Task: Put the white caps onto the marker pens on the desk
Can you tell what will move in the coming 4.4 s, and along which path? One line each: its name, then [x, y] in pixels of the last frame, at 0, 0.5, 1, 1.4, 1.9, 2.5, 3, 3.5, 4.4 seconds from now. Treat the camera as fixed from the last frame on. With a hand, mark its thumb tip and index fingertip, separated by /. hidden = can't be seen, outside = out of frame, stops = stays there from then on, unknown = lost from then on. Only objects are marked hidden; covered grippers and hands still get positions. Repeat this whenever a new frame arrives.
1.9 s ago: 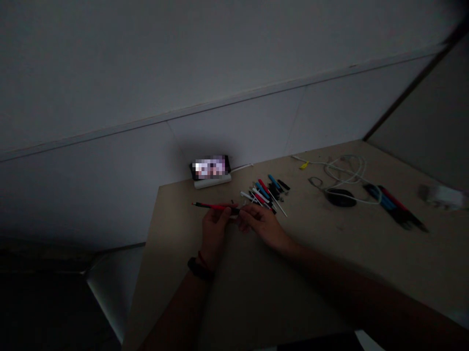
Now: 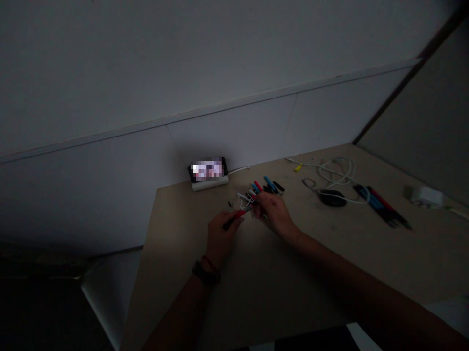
red and black pen barrel: [240, 213] [247, 206] [249, 207] [249, 209] [250, 212] [252, 209] [250, 210] stops
black pen grip section: [228, 223] [232, 214] [234, 218] [238, 218] [242, 219] [242, 214] [238, 215] [240, 213] [235, 217]
left hand: [243, 220]/[244, 213] [240, 216]/[239, 212] [239, 218]/[242, 220] [238, 220]/[238, 232] [240, 218]/[237, 233] [239, 215]/[240, 219] [231, 209]/[237, 226] [237, 213]/[236, 219] [230, 209]/[236, 225]
right hand: [256, 195]/[257, 213] [257, 188]/[262, 207] [247, 196]/[256, 219] stops

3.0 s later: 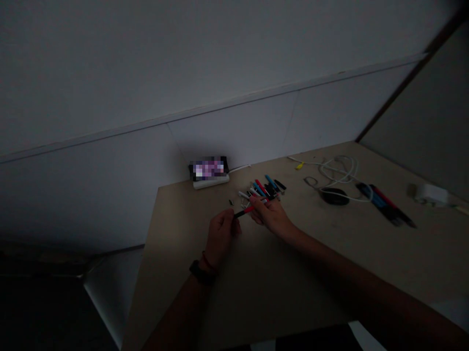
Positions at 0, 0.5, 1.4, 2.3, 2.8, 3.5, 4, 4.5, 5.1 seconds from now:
red and black pen barrel: [251, 208] [251, 206] [249, 208] [255, 198] [262, 191] [268, 196] [268, 195] [259, 203] [257, 198]
black pen grip section: [240, 214] [242, 211] [237, 215] [227, 206] [227, 203] [230, 204] [223, 203] [225, 203] hidden
white pen refill: hidden hidden hidden [239, 202] [238, 196] [246, 197] [247, 197] [240, 194] [237, 193]
left hand: [233, 207]/[238, 224] [239, 211]/[237, 217] [231, 207]/[237, 223] [222, 203]/[224, 213] [225, 204]/[222, 206] [227, 205]/[224, 207] [221, 203]/[218, 206] [227, 206]/[224, 204] [216, 209]/[218, 200]
right hand: [250, 196]/[259, 215] [250, 195]/[259, 213] [249, 197]/[257, 212] [255, 191]/[259, 208] [265, 185]/[252, 185] [256, 190]/[255, 196] [258, 188]/[258, 191] [244, 203]/[245, 201] [243, 207]/[246, 184]

